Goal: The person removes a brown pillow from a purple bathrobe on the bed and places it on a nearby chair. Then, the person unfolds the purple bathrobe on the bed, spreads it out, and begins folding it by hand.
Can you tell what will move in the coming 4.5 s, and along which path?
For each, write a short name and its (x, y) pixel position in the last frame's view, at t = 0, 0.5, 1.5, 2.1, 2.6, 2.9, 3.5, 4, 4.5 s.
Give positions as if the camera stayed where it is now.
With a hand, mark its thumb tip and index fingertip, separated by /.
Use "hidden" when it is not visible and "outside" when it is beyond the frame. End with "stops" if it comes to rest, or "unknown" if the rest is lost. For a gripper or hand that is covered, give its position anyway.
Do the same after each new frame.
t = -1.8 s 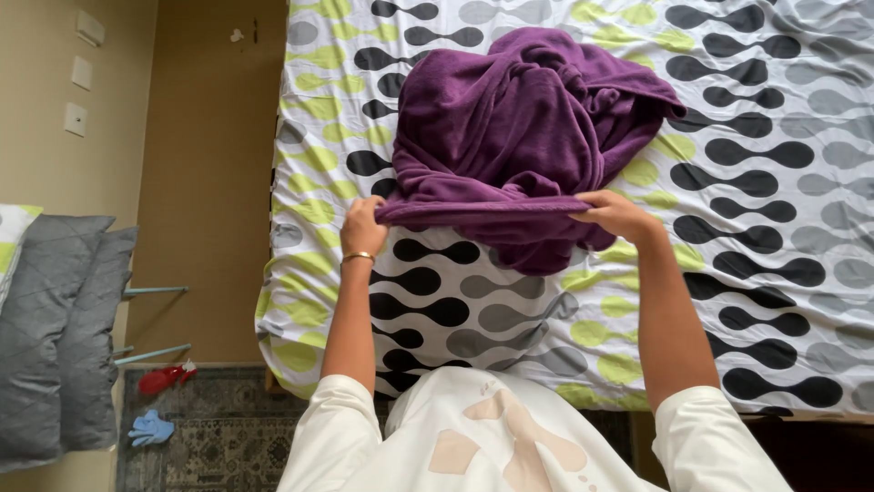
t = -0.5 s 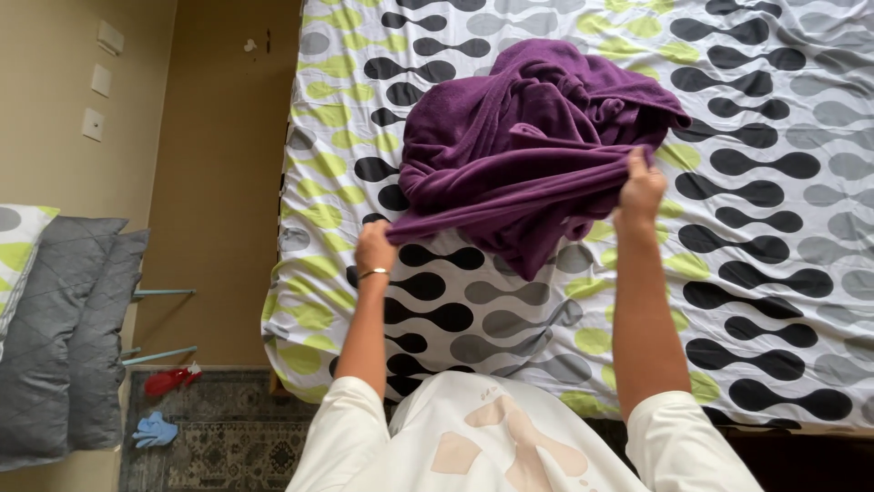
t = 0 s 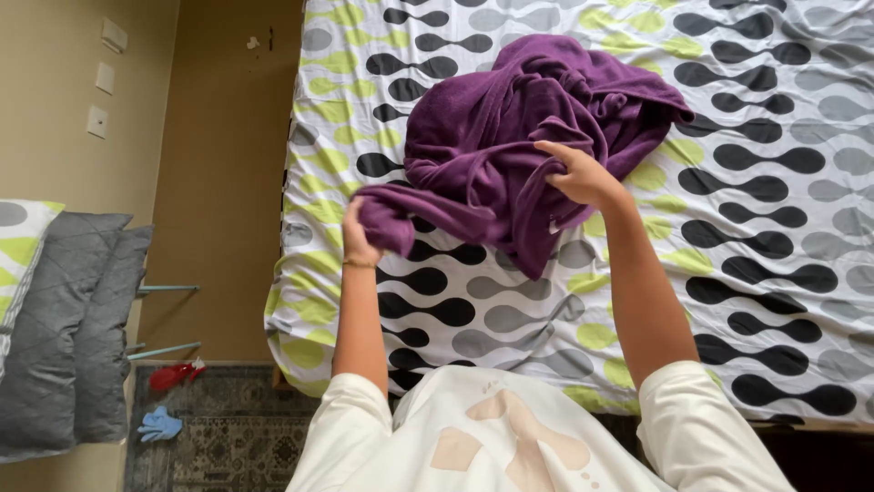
left hand: (362, 194)/(374, 189) (448, 224)/(438, 209) (489, 257)/(479, 250) (478, 269)/(472, 272) (504, 280)/(495, 277) (493, 267)/(494, 269) (486, 267)/(482, 261) (484, 276)/(479, 275) (452, 255)/(449, 253)
right hand: (551, 185)/(536, 146) (555, 226)/(563, 215) (494, 266)/(501, 255) (480, 305)/(494, 278) (486, 306)/(491, 278) (485, 301)/(495, 277) (495, 288)/(498, 274) (487, 296)/(490, 283) (519, 369)/(509, 358)

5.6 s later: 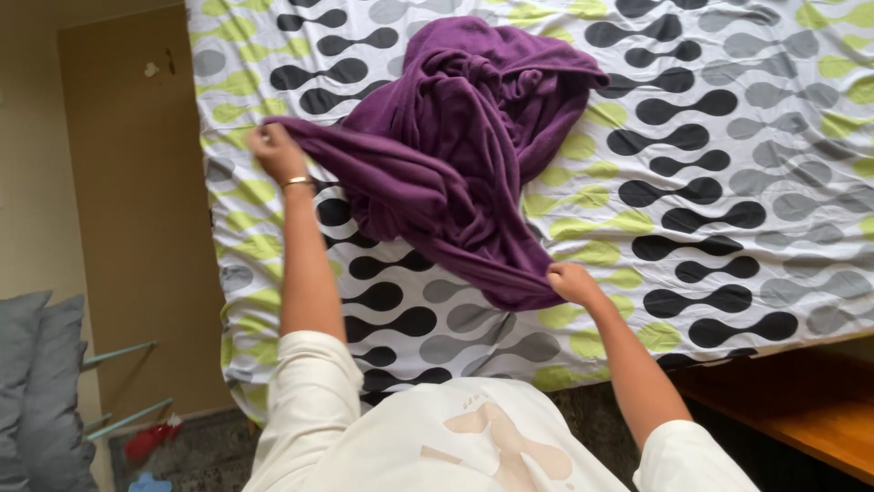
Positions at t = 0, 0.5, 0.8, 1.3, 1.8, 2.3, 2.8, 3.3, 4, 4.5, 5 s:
purple fleece bathrobe: (453, 150) (463, 175) (462, 180) (464, 200) (461, 196) (467, 230) (453, 226) (452, 212) (452, 215) (449, 218) (453, 241)
left hand: (270, 125)/(266, 124) (322, 327)/(312, 325) (362, 253)/(342, 235) (321, 236)/(319, 236) (222, 326)/(214, 323) (325, 340)/(310, 332) (256, 297)/(264, 288) (202, 353)/(211, 349) (184, 400)/(193, 384) (173, 337)/(196, 317) (247, 409)/(255, 399)
right hand: (551, 275)/(548, 282) (602, 309)/(592, 296) (575, 347)/(567, 333) (637, 290)/(635, 282) (697, 250)/(692, 247) (596, 297)/(604, 296) (638, 219)/(635, 210) (704, 211)/(704, 199) (718, 215)/(718, 196) (695, 167)/(699, 152) (656, 288)/(662, 281)

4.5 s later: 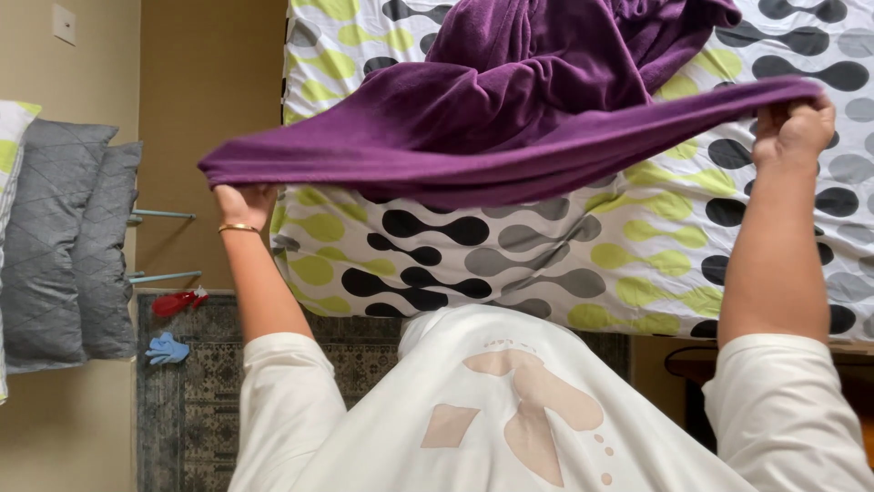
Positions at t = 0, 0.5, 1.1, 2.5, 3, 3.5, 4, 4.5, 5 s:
purple fleece bathrobe: (519, 102) (506, 150) (509, 140) (523, 111) (543, 105) (531, 128) (525, 80) (494, 92) (489, 89)
left hand: (223, 167)/(245, 155) (274, 270)/(282, 264) (391, 178)/(383, 169) (448, 59)/(429, 58) (527, 194)/(528, 190) (529, 99)/(492, 84) outside (422, 99)/(387, 89) (382, 125)/(340, 108)
right hand: (802, 102)/(813, 85) (704, 243)/(712, 238) (568, 192)/(566, 189) (562, 92)/(570, 100) (573, 25)/(636, 12) (568, 74)/(603, 83) outside (572, 96)/(601, 93) (608, 113)/(650, 94)

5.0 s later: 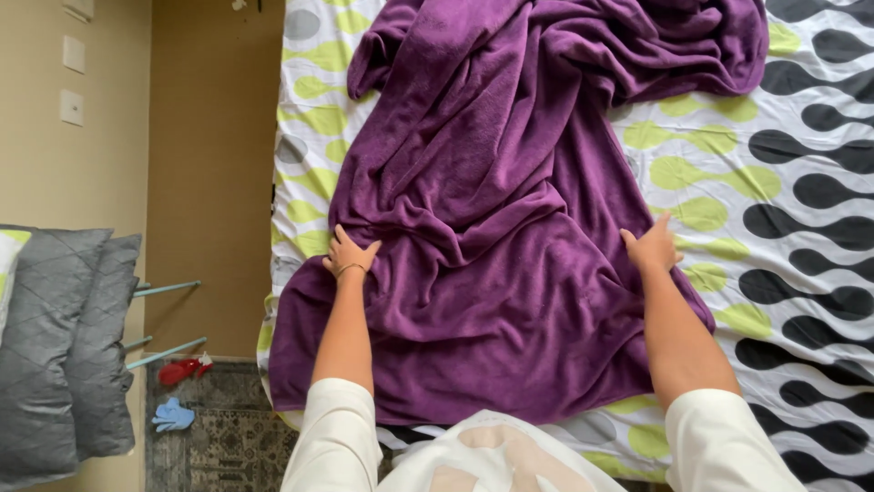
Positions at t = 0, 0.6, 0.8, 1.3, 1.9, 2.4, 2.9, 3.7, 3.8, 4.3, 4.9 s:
purple fleece bathrobe: (492, 205) (478, 211) (464, 213) (486, 213) (511, 210) (487, 195) (512, 206) (506, 225) (503, 223) (507, 231) (520, 192)
left hand: (380, 242)/(338, 225) (478, 213)/(476, 211) (548, 224)/(525, 215) (457, 223)/(429, 187) (402, 371)/(392, 355) (466, 156)/(445, 125) (518, 368)/(522, 369) (557, 264)/(530, 244) (528, 245)/(511, 227) (538, 287)/(534, 276) (380, 58)/(346, 61)
right hand: (622, 230)/(668, 211) (531, 252)/(537, 234) (529, 257)/(537, 232) (608, 278)/(611, 279) (563, 204)/(606, 190) (532, 294)/(528, 291) (593, 141)/(589, 162) (561, 209)/(541, 218) (579, 185)/(537, 203) (651, 165)/(628, 168) (590, 35)/(571, 13)

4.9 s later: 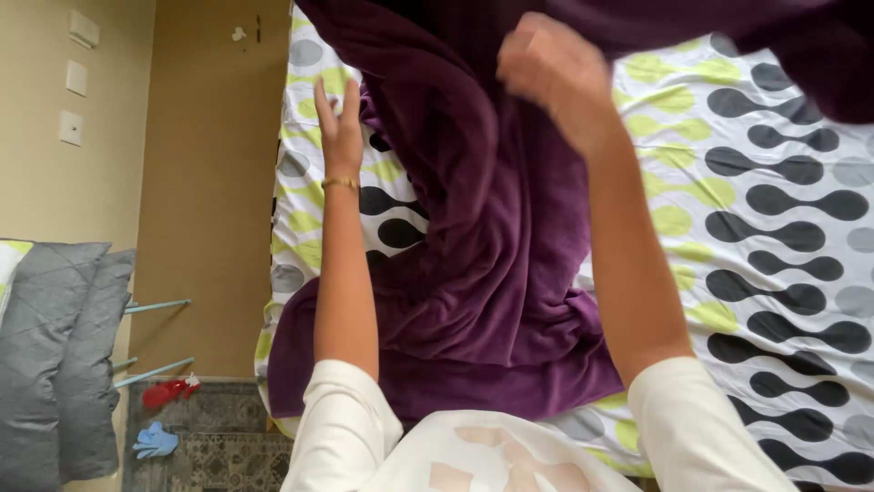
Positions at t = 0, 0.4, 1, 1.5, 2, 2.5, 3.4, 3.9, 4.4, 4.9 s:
purple fleece bathrobe: (498, 205) (474, 227) (453, 224) (458, 224) (465, 234) (438, 253) (430, 240) (405, 220) (370, 198) (382, 190)
left hand: (360, 79)/(326, 82) (433, 244)/(416, 241) (259, 135)/(238, 136) (358, 300)/(341, 290) (455, 339)/(452, 327) (524, 329)/(511, 307) (465, 395)/(462, 403) (319, 292)/(325, 289) (241, 269)/(255, 259) (242, 286)/(256, 284)
right hand: (557, 56)/(539, 37) (529, 236)/(578, 228) (621, 126)/(640, 121) (618, 283)/(648, 278) (628, 291)/(644, 301) (508, 332)/(512, 299) (505, 258)/(504, 262) (521, 241)/(520, 236) (480, 227)/(483, 223) (466, 201)/(483, 210)

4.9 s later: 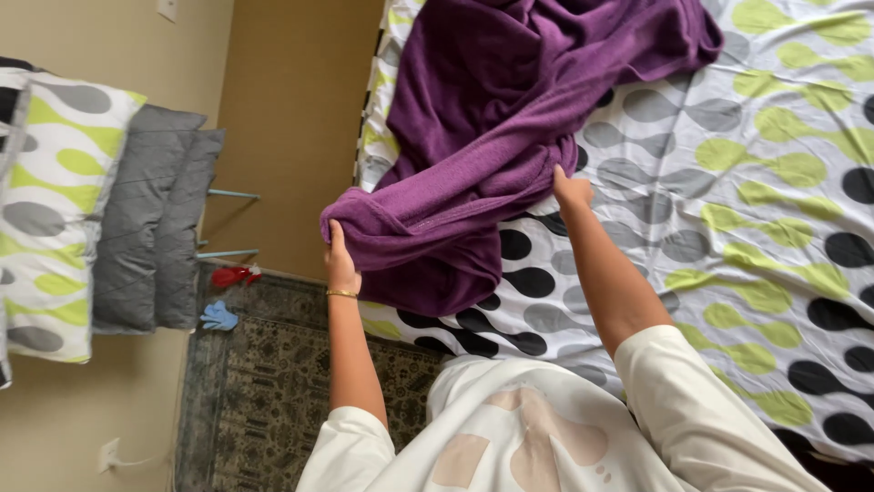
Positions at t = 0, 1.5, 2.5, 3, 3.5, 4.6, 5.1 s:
purple fleece bathrobe: (478, 144) (504, 195) (510, 229) (506, 227) (552, 219) (547, 211) (538, 213)
left hand: (333, 217)/(343, 219) (553, 274)/(554, 249) (601, 320)/(612, 302) (561, 290)/(572, 272) (462, 288)/(473, 270) (381, 299)/(374, 290) (348, 318)/(344, 309)
right hand: (554, 171)/(568, 185) (564, 264)/(552, 257) (614, 304)/(613, 297) (681, 302)/(675, 298) outside (623, 298)/(623, 288) (614, 293)/(617, 282)

